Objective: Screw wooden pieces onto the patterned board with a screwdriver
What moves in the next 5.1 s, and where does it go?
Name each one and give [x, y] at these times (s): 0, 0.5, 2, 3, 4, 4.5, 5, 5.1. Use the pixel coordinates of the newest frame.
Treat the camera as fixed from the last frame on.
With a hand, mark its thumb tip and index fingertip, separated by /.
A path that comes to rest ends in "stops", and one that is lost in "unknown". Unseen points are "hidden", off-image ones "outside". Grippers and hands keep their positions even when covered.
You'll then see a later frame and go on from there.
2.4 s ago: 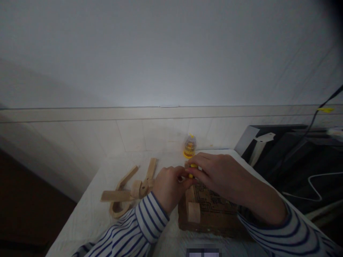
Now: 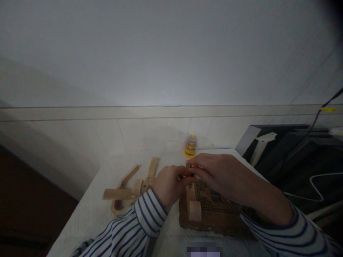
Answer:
left hand: [196, 179]/[195, 179] [195, 179]/[197, 179] [195, 178]/[192, 175] [197, 178]/[195, 178] [191, 176]/[190, 176] [193, 179]/[188, 178] [194, 177]/[191, 178] [194, 177]/[193, 177]
right hand: [195, 169]/[192, 173] [193, 168]/[192, 170] [196, 169]/[190, 172] [194, 167]/[192, 168] [192, 168]/[186, 159] [195, 170]/[188, 173] [193, 168]/[188, 167] [192, 168]/[189, 167]

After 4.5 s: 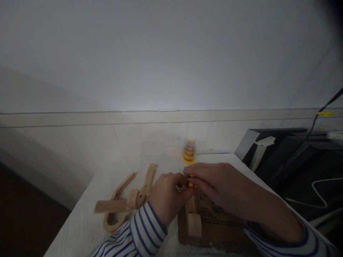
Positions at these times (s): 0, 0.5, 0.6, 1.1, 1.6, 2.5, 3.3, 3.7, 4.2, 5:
right hand: [195, 180]/[187, 183] [192, 177]/[187, 176] [191, 177]/[188, 176] [191, 179]/[192, 180] [188, 180]/[182, 168] [193, 179]/[192, 182] [190, 179]/[194, 181] [193, 180]/[189, 182] [195, 178]/[194, 181] [187, 180]/[183, 175]

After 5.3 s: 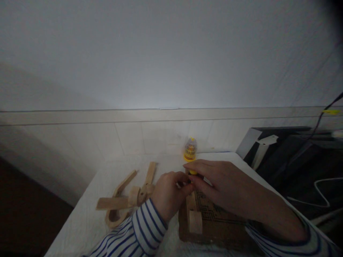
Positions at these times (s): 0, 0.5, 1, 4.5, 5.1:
right hand: [193, 177]/[183, 173] [196, 180]/[189, 182] [199, 178]/[190, 182] [195, 178]/[190, 180] [193, 178]/[184, 172]

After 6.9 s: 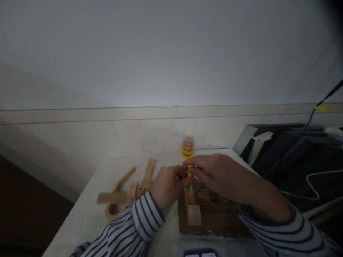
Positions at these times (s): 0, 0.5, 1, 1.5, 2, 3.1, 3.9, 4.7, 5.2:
left hand: [195, 180]/[189, 182] [196, 179]/[198, 178] [196, 179]/[191, 175] [195, 178]/[192, 179] [194, 180]/[198, 180] [195, 179]/[190, 180] [195, 179]/[198, 179] [193, 179]/[191, 181] [194, 180]/[196, 181]

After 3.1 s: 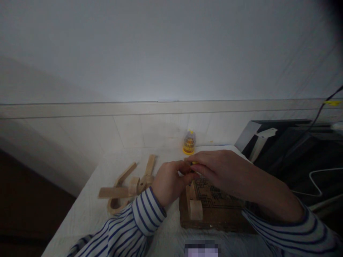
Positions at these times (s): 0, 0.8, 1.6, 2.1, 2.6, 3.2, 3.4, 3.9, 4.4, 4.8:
left hand: [197, 175]/[192, 176] [197, 174]/[200, 175] [195, 174]/[192, 176] [196, 176]/[197, 176] [194, 175]/[190, 173] [195, 175]/[192, 176] [195, 175]/[194, 176] [196, 175]/[198, 177] [195, 175]/[191, 175] [196, 176]/[193, 176]

